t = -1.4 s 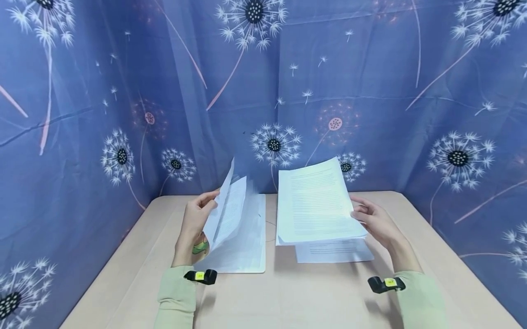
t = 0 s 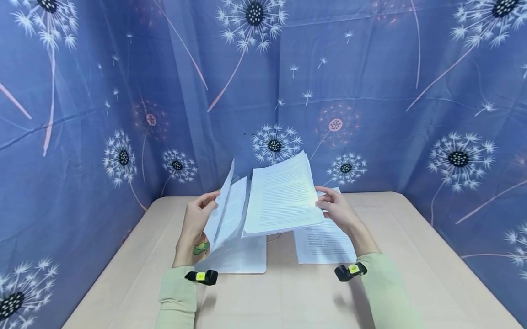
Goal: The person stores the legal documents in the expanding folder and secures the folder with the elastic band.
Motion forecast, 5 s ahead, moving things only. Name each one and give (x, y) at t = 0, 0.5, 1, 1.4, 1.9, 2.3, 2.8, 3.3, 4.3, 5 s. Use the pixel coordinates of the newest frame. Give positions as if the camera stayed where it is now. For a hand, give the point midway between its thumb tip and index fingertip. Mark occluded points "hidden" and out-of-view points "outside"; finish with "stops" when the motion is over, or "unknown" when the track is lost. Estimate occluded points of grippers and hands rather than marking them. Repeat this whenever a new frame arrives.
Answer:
sheaf of printed white documents: (281, 198) (274, 202) (266, 207) (264, 207) (259, 210) (256, 210) (253, 212) (248, 214) (243, 217) hidden
right hand: (318, 194) (309, 196) (300, 198) (297, 198) (287, 202) (284, 203) (278, 204) (265, 210) (250, 216) (259, 214)

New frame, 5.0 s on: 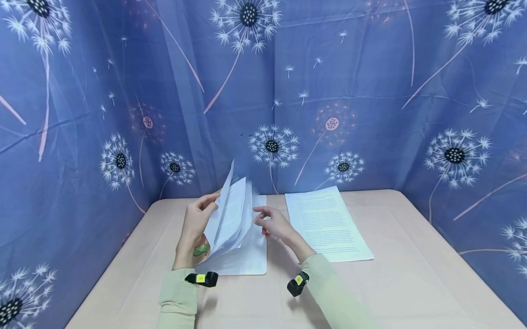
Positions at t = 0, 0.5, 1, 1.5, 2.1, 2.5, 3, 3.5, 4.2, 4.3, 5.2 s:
sheaf of printed white documents: (326, 224) (326, 224) (326, 224) (326, 224) (326, 224) (326, 224) (326, 224) (326, 224) (328, 224) (328, 224) (332, 215)
right hand: (257, 215) (274, 215) (293, 214) (312, 216) (332, 217) (341, 219) (351, 222) (353, 227) (361, 229) (362, 230) (363, 222)

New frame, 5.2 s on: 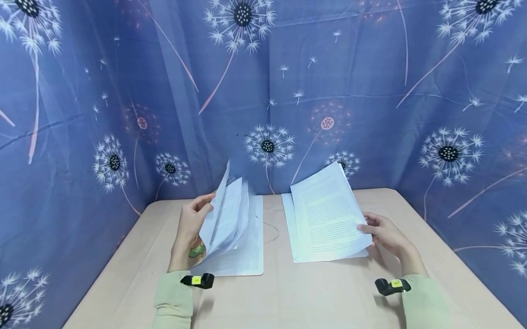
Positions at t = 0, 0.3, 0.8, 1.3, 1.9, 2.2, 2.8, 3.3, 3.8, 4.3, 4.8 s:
sheaf of printed white documents: (328, 215) (327, 212) (324, 207) (317, 203) (306, 203) (300, 202) (287, 203) (287, 204) (284, 206) (272, 212) (265, 214)
right hand: (359, 221) (359, 219) (357, 214) (350, 211) (337, 211) (331, 211) (317, 214) (318, 214) (314, 217) (303, 219) (293, 219)

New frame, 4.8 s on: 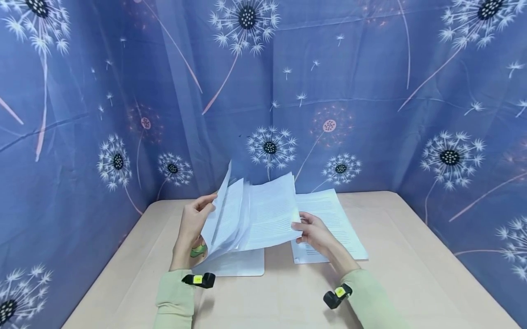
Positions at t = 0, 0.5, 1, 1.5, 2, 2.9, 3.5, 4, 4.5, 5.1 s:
sheaf of printed white documents: (267, 215) (259, 214) (254, 216) (251, 218) (246, 222) (241, 224) (240, 225) hidden hidden hidden
right hand: (294, 220) (284, 221) (274, 221) (265, 224) (256, 227) (245, 231) (245, 230) (261, 232) (284, 231) (307, 230)

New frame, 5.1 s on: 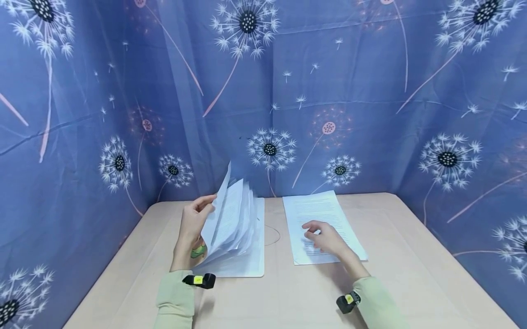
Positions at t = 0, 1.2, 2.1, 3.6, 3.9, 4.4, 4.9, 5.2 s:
sheaf of printed white documents: (323, 226) (323, 226) (323, 226) (321, 230) (321, 227) (320, 218) (310, 212) (305, 211)
right hand: (307, 231) (343, 227) (348, 234) (353, 233) (354, 231) (353, 223) (344, 220) (338, 219)

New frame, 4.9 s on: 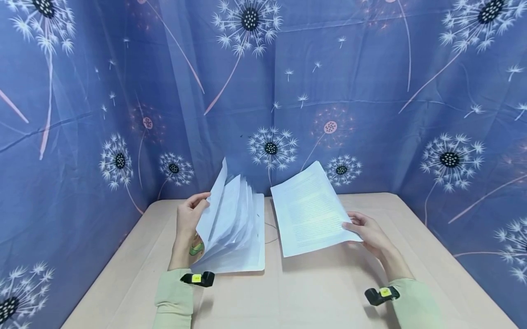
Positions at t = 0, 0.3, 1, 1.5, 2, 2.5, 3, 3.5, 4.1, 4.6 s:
sheaf of printed white documents: (311, 212) (306, 210) (295, 212) (289, 211) (289, 211) (286, 211) (279, 210) (272, 210) (266, 213) (259, 217)
right hand: (345, 220) (339, 219) (327, 220) (321, 220) (320, 219) (318, 220) (309, 217) (301, 217) (293, 220) (279, 223)

